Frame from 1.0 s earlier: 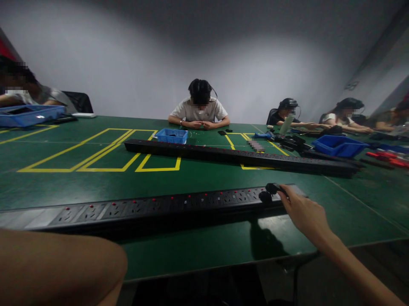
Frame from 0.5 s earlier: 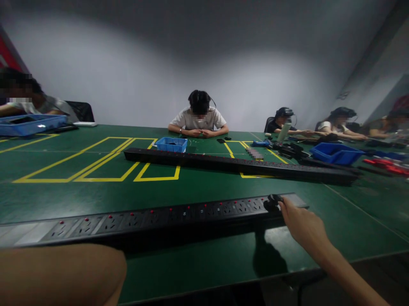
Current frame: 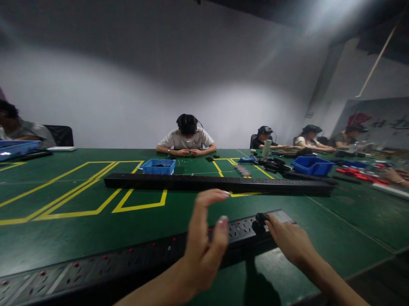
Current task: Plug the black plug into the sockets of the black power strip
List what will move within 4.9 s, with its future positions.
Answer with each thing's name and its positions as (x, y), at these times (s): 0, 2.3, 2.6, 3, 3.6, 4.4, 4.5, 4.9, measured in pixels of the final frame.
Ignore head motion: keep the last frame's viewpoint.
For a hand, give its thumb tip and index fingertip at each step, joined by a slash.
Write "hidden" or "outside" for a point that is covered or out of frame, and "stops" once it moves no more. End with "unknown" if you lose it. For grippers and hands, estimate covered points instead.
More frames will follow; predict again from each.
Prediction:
black plug with cable: (262, 219) (235, 242) stops
left hand: (228, 227)/(223, 204) (217, 248)/(229, 230) (217, 248)/(229, 230) (217, 254)/(228, 231) (217, 260)/(228, 231) stops
right hand: (270, 222)/(268, 219) (236, 247)/(231, 241) stops

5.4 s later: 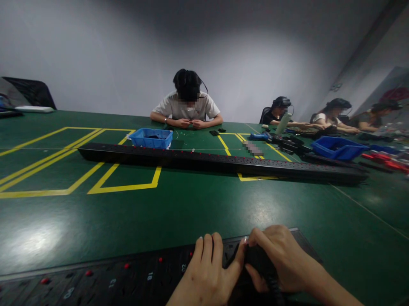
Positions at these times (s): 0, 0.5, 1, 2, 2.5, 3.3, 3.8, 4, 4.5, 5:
black plug with cable: (256, 258) (255, 257) (256, 257) (312, 227) (286, 222) (234, 261) (226, 264) stops
left hand: (228, 274)/(244, 240) (228, 274)/(245, 241) (228, 276)/(245, 241) (235, 285)/(246, 240) (212, 294)/(232, 242) (211, 296)/(221, 239) (214, 296)/(218, 241) (214, 295)/(220, 238) (207, 296)/(218, 238) (207, 297)/(220, 236)
right hand: (255, 261)/(250, 248) (254, 258)/(250, 252) (253, 258)/(249, 252) (310, 213)/(291, 220) (276, 209)/(275, 212) (234, 266)/(237, 265) (223, 271)/(221, 259) (222, 273)/(220, 256) (223, 269)/(218, 263) (223, 268)/(220, 261)

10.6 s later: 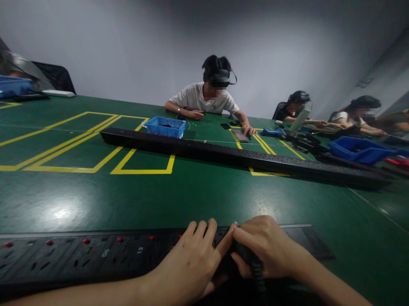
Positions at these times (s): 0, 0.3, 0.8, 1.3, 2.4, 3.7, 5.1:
black plug with cable: (245, 251) (245, 251) (245, 251) (245, 250) (246, 249) (246, 248) (296, 239)
right hand: (239, 251)/(239, 247) (238, 251)/(239, 247) (238, 251)/(239, 247) (234, 260)/(238, 246) (239, 283)/(240, 239) (233, 268)/(240, 242) (298, 229)/(283, 221)

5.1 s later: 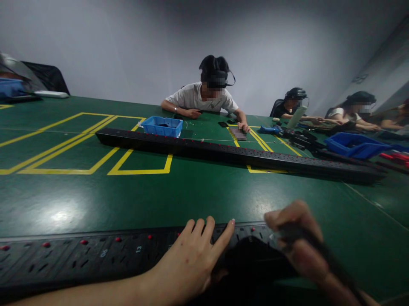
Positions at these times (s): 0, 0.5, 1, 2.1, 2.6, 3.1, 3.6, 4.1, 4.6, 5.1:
black plug with cable: (291, 234) (290, 209) (215, 242) (228, 242) (228, 242) (228, 242) (228, 242) (236, 232) stops
left hand: (222, 267)/(235, 222) (217, 277)/(218, 206) (197, 274)/(201, 218) (197, 279)/(215, 231) (196, 271)/(214, 224) (205, 232)/(223, 215) (226, 253)/(231, 209) stops
right hand: (293, 224)/(279, 217) (286, 200)/(284, 196) (205, 241)/(210, 233) (244, 268)/(236, 221) (237, 248)/(225, 225) unknown

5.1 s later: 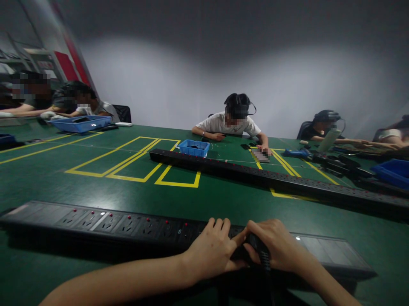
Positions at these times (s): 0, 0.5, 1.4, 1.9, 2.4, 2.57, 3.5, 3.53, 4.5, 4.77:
black plug with cable: (255, 241) (255, 242) (257, 242) (256, 242) (255, 242) (256, 242) (256, 243) (256, 243) (359, 209) (339, 203)
left hand: (248, 266)/(251, 224) (248, 266)/(251, 224) (247, 266)/(251, 225) (248, 267)/(251, 225) (247, 266)/(251, 225) (248, 266)/(252, 225) (249, 266)/(251, 225) (248, 266)/(251, 225) (248, 267)/(249, 221) (223, 264)/(226, 216)
right hand: (252, 243)/(251, 241) (251, 243)/(250, 241) (251, 244)/(253, 241) (250, 244)/(252, 241) (251, 244)/(252, 241) (251, 244)/(250, 240) (249, 243)/(252, 241) (250, 243)/(252, 241) (365, 199)/(347, 205) (342, 189)/(336, 195)

